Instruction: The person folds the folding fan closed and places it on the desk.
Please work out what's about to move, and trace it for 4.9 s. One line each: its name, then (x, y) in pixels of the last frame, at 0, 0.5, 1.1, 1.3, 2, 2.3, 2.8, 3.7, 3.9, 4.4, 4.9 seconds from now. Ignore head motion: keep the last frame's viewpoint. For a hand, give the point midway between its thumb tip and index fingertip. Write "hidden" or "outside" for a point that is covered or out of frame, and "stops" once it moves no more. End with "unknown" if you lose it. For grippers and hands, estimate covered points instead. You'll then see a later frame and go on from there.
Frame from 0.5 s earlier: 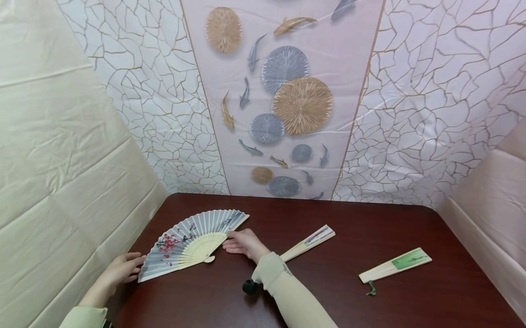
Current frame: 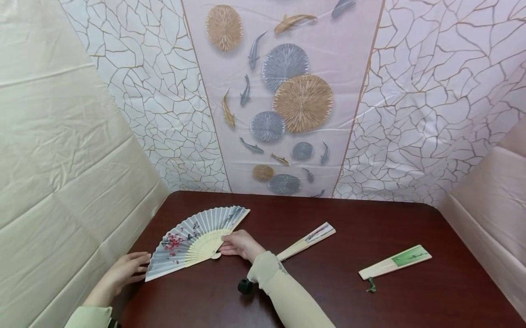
white folding fan with red blossoms: (196, 238) (197, 226) (198, 195) (200, 183) (219, 148) (236, 141) (260, 143) (291, 143) stops
left hand: (156, 253) (155, 251) (160, 237) (158, 226) (163, 195) (169, 187) (191, 181) (271, 177) (275, 177) stops
right hand: (228, 237) (230, 227) (229, 201) (230, 192) (251, 170) (267, 168) (293, 177) (322, 185) stops

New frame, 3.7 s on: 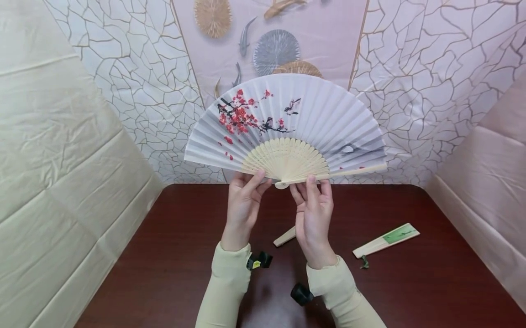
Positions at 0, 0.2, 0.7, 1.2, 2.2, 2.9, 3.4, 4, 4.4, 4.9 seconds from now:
white folding fan with red blossoms: (285, 130) (286, 130) (285, 131) (287, 132) (287, 134) (288, 135) (289, 135) (291, 137) (292, 139) (293, 143)
left hand: (266, 165) (271, 165) (270, 165) (273, 166) (274, 167) (274, 167) (275, 168) (278, 169) (279, 170) (281, 171)

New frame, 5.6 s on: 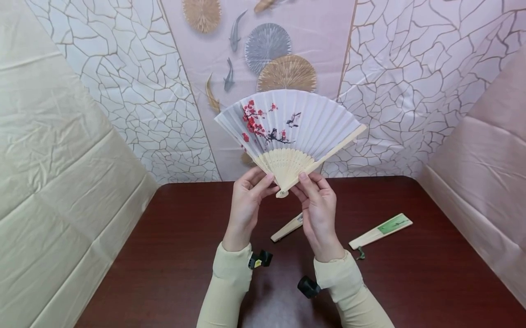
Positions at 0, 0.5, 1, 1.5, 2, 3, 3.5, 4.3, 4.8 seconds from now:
white folding fan with red blossoms: (288, 141) (288, 143) (287, 144) (287, 147) (288, 148) (288, 150) (287, 152) (287, 154) (284, 159)
left hand: (278, 169) (280, 170) (280, 171) (281, 172) (282, 173) (284, 174) (284, 175) (286, 177) (285, 182)
right hand: (308, 175) (306, 175) (304, 174) (302, 174) (302, 174) (301, 176) (301, 176) (300, 177) (295, 181)

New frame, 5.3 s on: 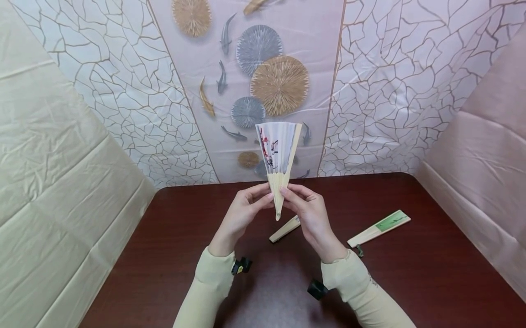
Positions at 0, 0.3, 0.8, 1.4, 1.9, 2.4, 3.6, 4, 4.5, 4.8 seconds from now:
white folding fan with red blossoms: (279, 168) (278, 171) (277, 175) (278, 177) (278, 179) (272, 188) (266, 206) (265, 208) (261, 206) (258, 207)
left hand: (281, 189) (282, 192) (283, 195) (284, 199) (285, 200) (268, 183) (253, 188) (251, 192) (245, 189) (242, 189)
right hand: (288, 188) (287, 191) (286, 193) (288, 197) (288, 197) (286, 206) (286, 221) (284, 223) (285, 228) (286, 228)

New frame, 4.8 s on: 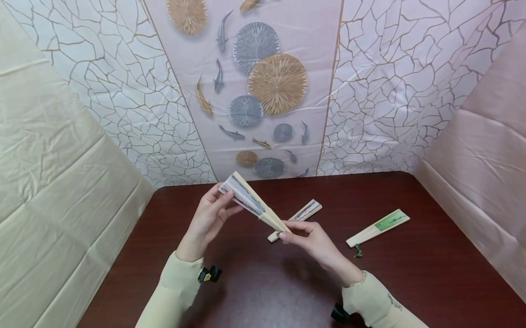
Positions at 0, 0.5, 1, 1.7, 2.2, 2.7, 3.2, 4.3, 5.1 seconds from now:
white folding fan with red blossoms: (256, 207) (253, 210) (253, 212) (251, 216) (241, 212) (226, 208) (215, 204) (205, 204) (204, 215)
left hand: (239, 189) (238, 190) (238, 191) (235, 192) (223, 187) (211, 180) (199, 172) (187, 181) (187, 191)
right hand: (283, 228) (282, 232) (282, 234) (280, 237) (278, 238) (264, 239) (252, 234) (237, 220) (232, 231)

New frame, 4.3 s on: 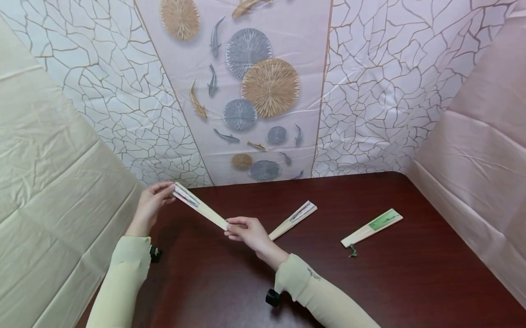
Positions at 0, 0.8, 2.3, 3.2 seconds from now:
white folding fan with red blossoms: (201, 207) (200, 218) (203, 234) (203, 235)
left hand: (182, 184) (183, 194) (187, 217) (190, 218)
right hand: (232, 223) (228, 233) (229, 248) (229, 248)

